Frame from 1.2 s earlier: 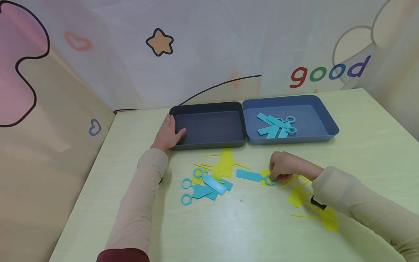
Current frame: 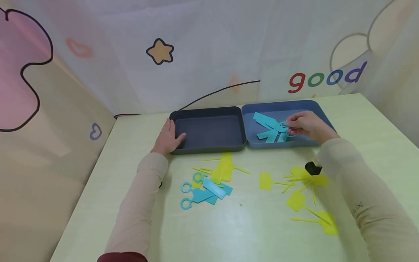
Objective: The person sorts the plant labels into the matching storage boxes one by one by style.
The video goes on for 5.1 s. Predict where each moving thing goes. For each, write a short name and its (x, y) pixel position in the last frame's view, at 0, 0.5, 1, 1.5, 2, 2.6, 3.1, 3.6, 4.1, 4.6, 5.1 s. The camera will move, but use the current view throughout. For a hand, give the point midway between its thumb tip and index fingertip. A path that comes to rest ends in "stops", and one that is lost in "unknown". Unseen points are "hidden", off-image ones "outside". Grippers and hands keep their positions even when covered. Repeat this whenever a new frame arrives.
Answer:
teal ring-top plant label: (270, 122) (282, 124) (279, 127) stops
teal ring-top plant label: (213, 188) (213, 188) (213, 188) (213, 188) (213, 188) (213, 188) (213, 188) (210, 183) (218, 185) (235, 151) (269, 117)
right hand: (282, 124) (295, 125) (295, 129) (292, 114) (248, 125) (213, 173) (210, 182) (212, 183) (218, 178) (234, 143) (270, 112)

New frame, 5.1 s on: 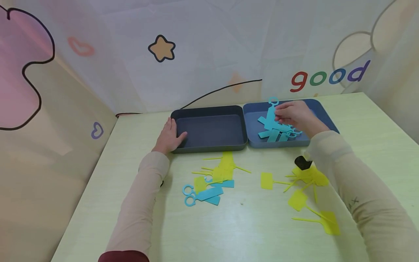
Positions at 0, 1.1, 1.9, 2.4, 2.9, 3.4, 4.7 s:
teal ring-top plant label: (270, 116) (284, 132) stops
right hand: (271, 112) (289, 127) (290, 127) (270, 105) (221, 144) (208, 182) (215, 185)

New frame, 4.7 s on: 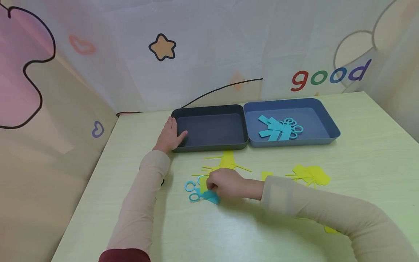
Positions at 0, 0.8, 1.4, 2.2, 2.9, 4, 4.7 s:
teal ring-top plant label: (206, 194) (255, 116) (278, 123) (277, 127) (276, 131) stops
right hand: (216, 184) (256, 116) (280, 122) unknown

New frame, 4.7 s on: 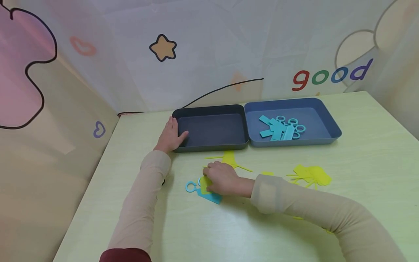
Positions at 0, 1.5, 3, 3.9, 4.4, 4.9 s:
yellow T-shaped plant label: (206, 184) (222, 123) hidden (221, 131) stops
yellow T-shaped plant label: (220, 175) (220, 175) (220, 175) (219, 172) (220, 174) (221, 166)
right hand: (210, 181) (229, 123) (215, 136) (217, 172) (219, 166) (220, 155)

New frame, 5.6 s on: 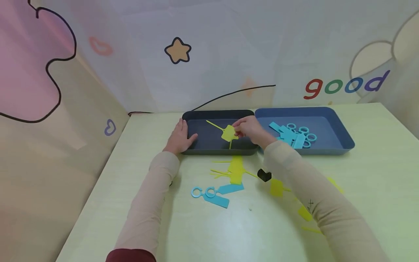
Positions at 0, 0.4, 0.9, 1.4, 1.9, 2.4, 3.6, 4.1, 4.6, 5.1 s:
yellow T-shaped plant label: (228, 133) (228, 140) (229, 142) stops
yellow T-shaped plant label: (237, 169) (237, 169) (237, 169) (237, 169) (237, 169) (237, 169) (238, 169) (242, 170) (250, 173) (230, 140)
right hand: (234, 128) (235, 135) (237, 138) (235, 133) (226, 140) (232, 164) (237, 169) (238, 169) (244, 166) (232, 136)

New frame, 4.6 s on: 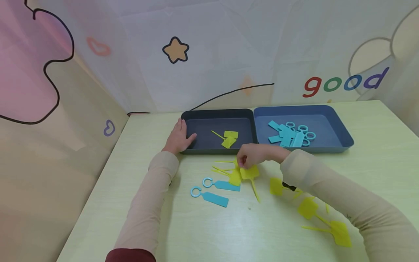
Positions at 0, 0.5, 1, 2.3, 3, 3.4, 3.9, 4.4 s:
yellow T-shaped plant label: (249, 172) (229, 139) (229, 135) (229, 140) stops
yellow T-shaped plant label: (236, 173) (236, 173) (236, 173) (236, 173) (236, 173) (239, 172) (240, 172) (247, 168)
right hand: (243, 165) (230, 135) (233, 132) (230, 134) (238, 171) (242, 173) (246, 173) (255, 164)

